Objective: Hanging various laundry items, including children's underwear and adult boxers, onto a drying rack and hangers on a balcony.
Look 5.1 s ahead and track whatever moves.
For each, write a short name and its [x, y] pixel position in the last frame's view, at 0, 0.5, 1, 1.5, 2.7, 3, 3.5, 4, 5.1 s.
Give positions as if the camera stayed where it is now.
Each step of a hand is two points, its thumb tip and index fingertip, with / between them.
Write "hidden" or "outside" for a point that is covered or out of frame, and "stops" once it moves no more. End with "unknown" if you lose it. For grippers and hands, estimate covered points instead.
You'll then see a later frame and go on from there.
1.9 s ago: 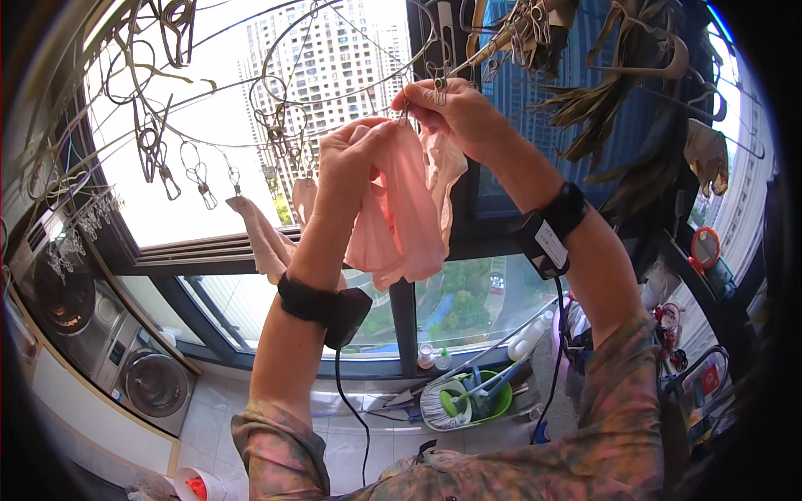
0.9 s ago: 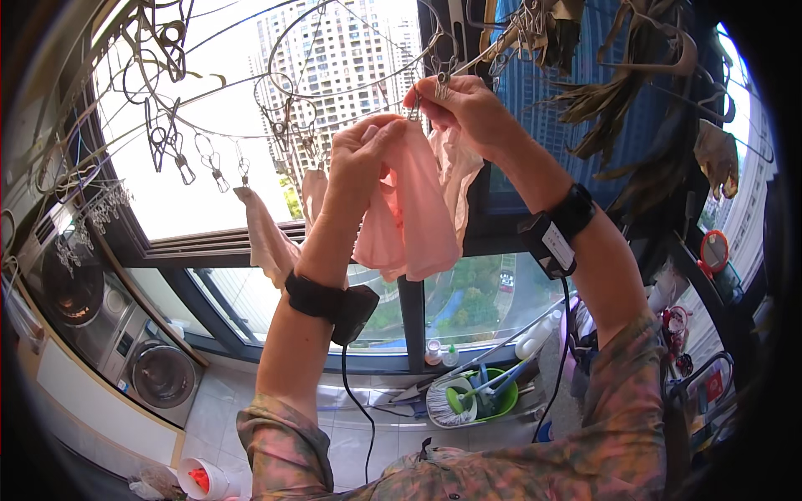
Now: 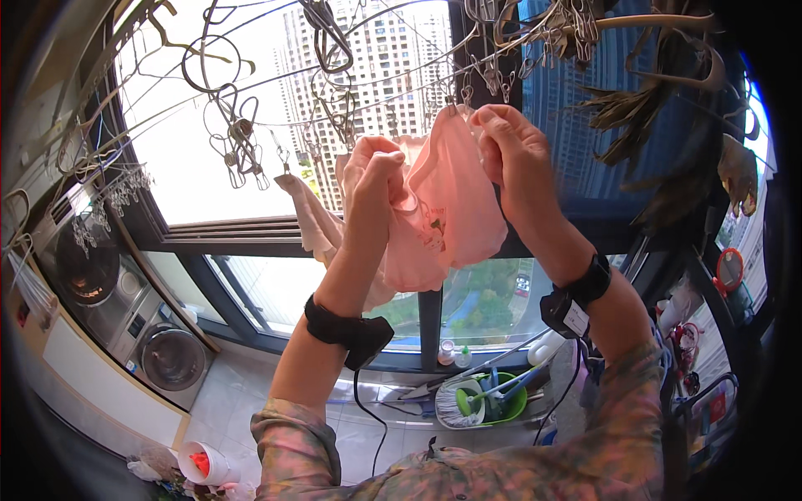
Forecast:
pink child's tank top: [441, 207] [394, 248] [386, 246] [389, 241] [408, 234] [414, 224] [412, 213] stops
gray-blue patterned boxer shorts: hidden hidden hidden [650, 342] [650, 342] [650, 342] [650, 342] [650, 342] [597, 376]
left hand: [395, 153]/[396, 153] [324, 156]/[346, 177] [309, 165]/[320, 161] [315, 130]/[340, 128] [321, 117]/[358, 111] [349, 163]/[334, 138] [364, 345]/[366, 332] [452, 387]/[457, 380] [496, 406]/[500, 389]
right hand: [476, 113]/[462, 115] [329, 119]/[329, 122] [338, 115]/[330, 125] [334, 117]/[339, 129] [350, 116]/[357, 124] [430, 303]/[418, 282] [546, 394]/[543, 396] [588, 386]/[599, 373] [517, 424]/[512, 412]

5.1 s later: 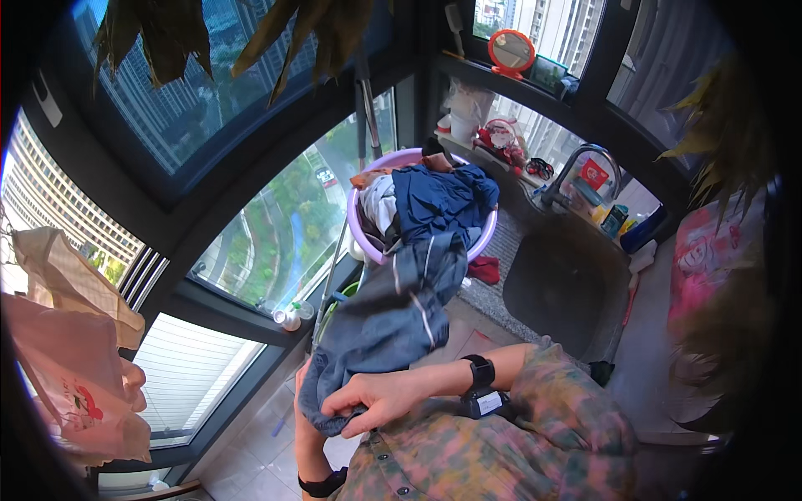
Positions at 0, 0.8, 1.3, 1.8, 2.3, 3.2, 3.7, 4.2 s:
gray-blue patterned boxer shorts: [382, 323] [265, 375] [260, 381] [276, 384] [263, 388] outside hidden hidden
left hand: [334, 387]/[320, 369] [197, 428]/[194, 402] [241, 389]/[230, 372] [185, 383]/[184, 372] [191, 407]/[194, 395] outside unknown
right hand: [348, 426]/[334, 414] [300, 261]/[277, 268] [210, 325]/[209, 332] [312, 271]/[297, 264] [301, 306]/[274, 307] [257, 429]/[241, 437] outside unknown

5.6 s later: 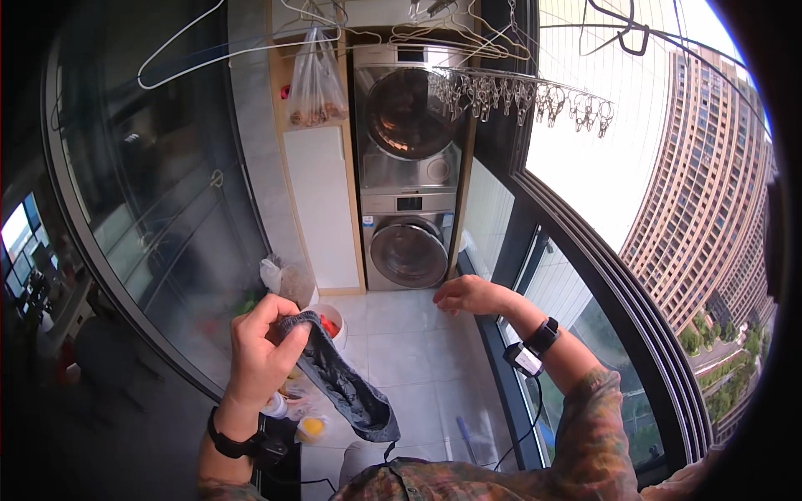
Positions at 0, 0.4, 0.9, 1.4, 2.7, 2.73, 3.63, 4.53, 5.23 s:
gray-blue patterned boxer shorts: [345, 386] [346, 301] [317, 213] [316, 206] [318, 197] [318, 197] [348, 195] [331, 188] [334, 175]
gold metal hanger: hidden hidden [452, 31] [452, 31] [435, 31] [436, 31] [393, 149] [374, 164] [356, 144]
left hand: [301, 324]/[294, 323] [313, 241]/[306, 238] [301, 186]/[297, 182] [296, 180]/[292, 177] [306, 178]/[304, 178] [307, 178]/[305, 178] [340, 162]/[341, 165] [318, 150]/[317, 153] [330, 139]/[329, 142]
right hand: [442, 305]/[439, 302] [401, 193]/[400, 197] [399, 94]/[395, 95] [436, 47]/[435, 38] [442, 43]/[442, 40] [441, 42]/[442, 39] [397, 188]/[389, 177] [401, 166]/[400, 175] [379, 167]/[376, 184]

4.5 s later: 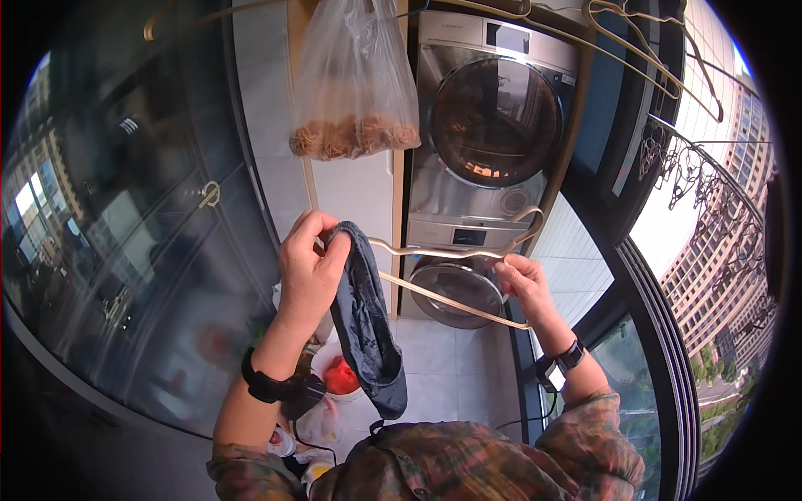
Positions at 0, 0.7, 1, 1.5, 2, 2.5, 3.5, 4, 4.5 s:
gray-blue patterned boxer shorts: [367, 326] [374, 305] [379, 320] [440, 319] [448, 292] [523, 177] [455, 92] [375, 104] [396, 93]
gold metal hanger: [457, 269] [429, 235] [421, 272] [464, 260] [465, 204] [552, 75] [439, 0] outside outside
left hand: [343, 231]/[340, 237] [370, 211]/[368, 218] [307, 219]/[305, 219] [402, 292]/[388, 279] [389, 248]/[380, 244] [367, 289]/[364, 273] [292, 413]/[290, 407] [290, 451]/[288, 446] [279, 439]/[281, 435]
right hand: [500, 262]/[493, 273] [464, 275]/[452, 298] [468, 292]/[472, 301] [481, 255]/[489, 262] [556, 237]/[546, 236] [625, 130]/[617, 131] [507, 20]/[504, 27] outside/[432, 5] outside

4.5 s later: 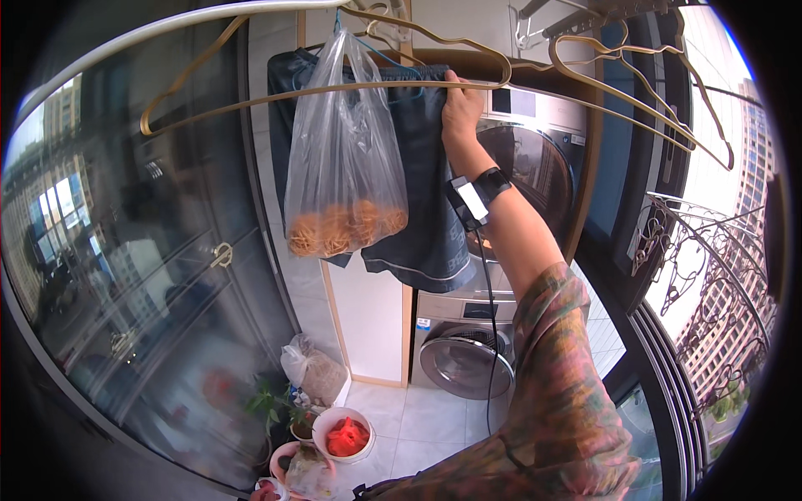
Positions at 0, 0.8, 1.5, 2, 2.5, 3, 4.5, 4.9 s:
gray-blue patterned boxer shorts: [401, 182] [394, 187] [397, 178] [404, 199] [423, 201] stops
gold metal hanger: [373, 48] [369, 50] [379, 41] [380, 59] [402, 69] hidden hidden hidden
left hand: [269, 493]/[272, 489] [278, 481]/[279, 477] [278, 471]/[280, 468] [286, 474]/[287, 469] [289, 476]/[292, 472] [338, 500]/[340, 495] outside unknown
right hand: [449, 70]/[445, 75] [444, 76]/[441, 81] [445, 75]/[445, 84] [457, 116]/[469, 113] [404, 451]/[399, 451] outside unknown

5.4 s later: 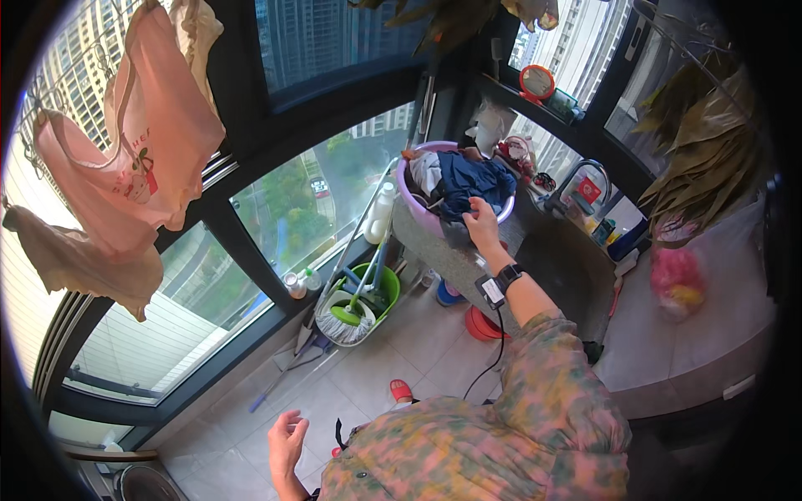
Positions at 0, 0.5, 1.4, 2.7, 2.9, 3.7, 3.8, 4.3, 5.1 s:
navy blue underwear: [474, 182] [468, 182] [339, 299] [311, 394] [309, 395] [245, 394] [235, 413] outside hidden
left hand: [305, 423]/[297, 414] [324, 401]/[315, 394] [362, 366]/[346, 328] [312, 402]/[274, 368] [288, 396]/[270, 379] [226, 450]/[212, 446] [221, 470]/[209, 467] outside unknown
right hand: [461, 217]/[469, 201] [480, 178]/[481, 172] [361, 235]/[338, 230] [274, 367]/[278, 387] [289, 375]/[284, 376] [252, 307]/[247, 310] [229, 324]/[223, 329] [181, 459]/[174, 464] unknown

